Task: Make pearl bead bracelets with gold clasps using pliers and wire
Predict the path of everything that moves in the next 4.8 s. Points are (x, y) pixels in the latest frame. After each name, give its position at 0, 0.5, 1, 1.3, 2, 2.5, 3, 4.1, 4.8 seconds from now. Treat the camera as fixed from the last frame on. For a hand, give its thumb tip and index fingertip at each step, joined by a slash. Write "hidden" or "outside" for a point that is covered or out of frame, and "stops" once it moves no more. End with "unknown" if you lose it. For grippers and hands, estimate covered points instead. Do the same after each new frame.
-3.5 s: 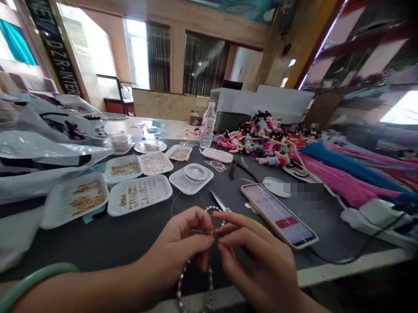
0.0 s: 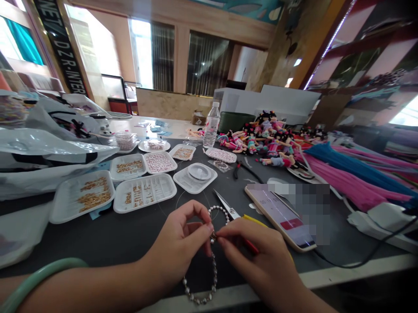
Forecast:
pearl bead strand on wire: (210, 250) (214, 242) (212, 244) (213, 244) (217, 243) (213, 241) (218, 242) (220, 245) (221, 232)
left hand: (218, 226)/(210, 226) (220, 227)/(217, 232) (220, 224)/(217, 221) (217, 219)/(218, 219) (221, 232)/(219, 222) (219, 222)/(219, 223) (219, 226)/(220, 222) (218, 237)/(221, 237) (212, 244)/(219, 241)
right hand: (222, 237)/(217, 243) (220, 232)/(215, 238) (216, 231)/(220, 242) (220, 229)/(224, 239) (223, 228)/(229, 242) (217, 230)/(224, 242) (219, 230)/(228, 243) (220, 238)/(226, 250) (218, 246)/(227, 250)

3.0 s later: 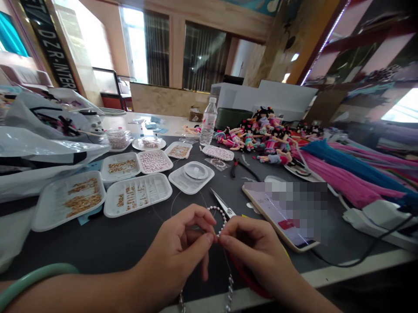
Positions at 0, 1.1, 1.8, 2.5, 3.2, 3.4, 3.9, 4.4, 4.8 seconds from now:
pearl bead strand on wire: (214, 248) (217, 252) (217, 236) (215, 240) (213, 239) (212, 239) (211, 235) (213, 235) (211, 243)
left hand: (215, 231)/(217, 226) (214, 243)/(217, 242) (209, 250)/(215, 247) (212, 248)/(217, 243) (206, 247)/(211, 242) (204, 246)/(210, 235) (202, 236)/(208, 230) (207, 236)/(212, 225) (208, 233)/(210, 221)
right hand: (215, 236)/(224, 248) (216, 244)/(223, 257) (215, 251)/(224, 256) (213, 247)/(225, 260) (212, 251)/(223, 263) (213, 249)/(222, 262) (210, 249)/(222, 260) (210, 239)/(218, 249) (212, 236)/(220, 249)

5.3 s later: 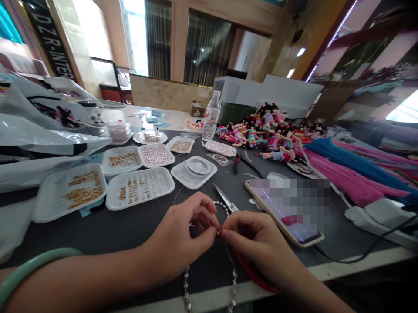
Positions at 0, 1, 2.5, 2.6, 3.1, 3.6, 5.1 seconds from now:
left hand: (215, 229)/(216, 217) (221, 229)/(218, 222) (220, 230)/(221, 225) stops
right hand: (218, 231)/(225, 242) (219, 240)/(222, 246) (217, 235)/(226, 243) (217, 235)/(226, 243) (218, 237)/(226, 244) (219, 234)/(224, 243) (219, 232)/(225, 244)

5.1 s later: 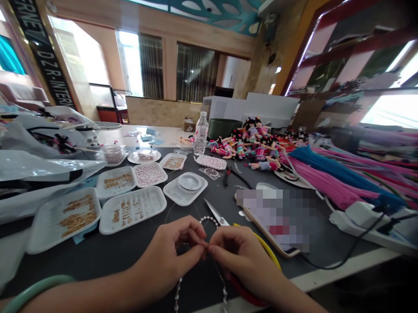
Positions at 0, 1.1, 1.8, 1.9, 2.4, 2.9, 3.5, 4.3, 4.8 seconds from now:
pearl bead strand on wire: (206, 254) (202, 261) (202, 262) (203, 262) (201, 265) (201, 261) stops
left hand: (205, 249)/(206, 244) (207, 245)/(205, 240) (211, 250)/(205, 232) (210, 253)/(205, 233) (211, 250)/(203, 239) stops

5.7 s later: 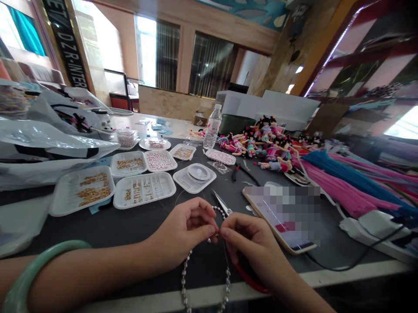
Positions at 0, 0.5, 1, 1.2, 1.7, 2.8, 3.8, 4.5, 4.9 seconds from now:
left hand: (222, 229)/(215, 219) (222, 232)/(210, 218) (222, 226)/(213, 221) (220, 225)/(216, 225) (219, 229)/(218, 230) (210, 216)/(208, 224) (215, 216)/(213, 222) (214, 219)/(212, 224) (216, 222)/(215, 223)
right hand: (218, 228)/(220, 241) (218, 229)/(221, 239) (215, 233)/(218, 239) (215, 233)/(217, 240) (215, 231)/(218, 239) (226, 220)/(224, 218) (221, 231)/(218, 228) (220, 234)/(223, 230) (221, 238)/(224, 240)

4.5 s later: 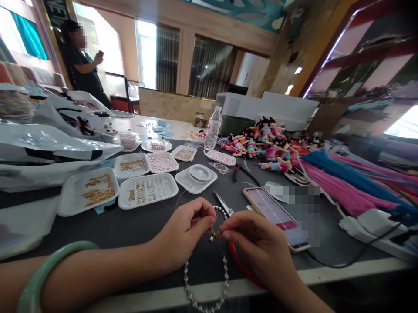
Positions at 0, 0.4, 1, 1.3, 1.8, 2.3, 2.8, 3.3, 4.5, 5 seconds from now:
pearl bead strand on wire: (212, 240) (211, 240) (213, 244) (214, 245) (212, 244) (211, 250) (208, 249) (203, 237) (207, 210) (205, 255)
left hand: (216, 218)/(214, 223) (218, 221)/(217, 222) (223, 230)/(214, 222) (225, 233)/(217, 224) (233, 231)/(224, 238) (233, 234)/(226, 248) (235, 234)/(226, 248) (230, 230)/(226, 235) (221, 234)/(227, 235) (217, 225)/(219, 235)
right hand: (222, 233)/(225, 229) (223, 236)/(226, 238) (220, 237)/(222, 229) (218, 240)/(221, 237) (225, 232)/(227, 237) (230, 234)/(233, 243) (229, 233)/(231, 241) (235, 213)/(238, 197) (125, 168)/(125, 164) (170, 160)/(173, 157)

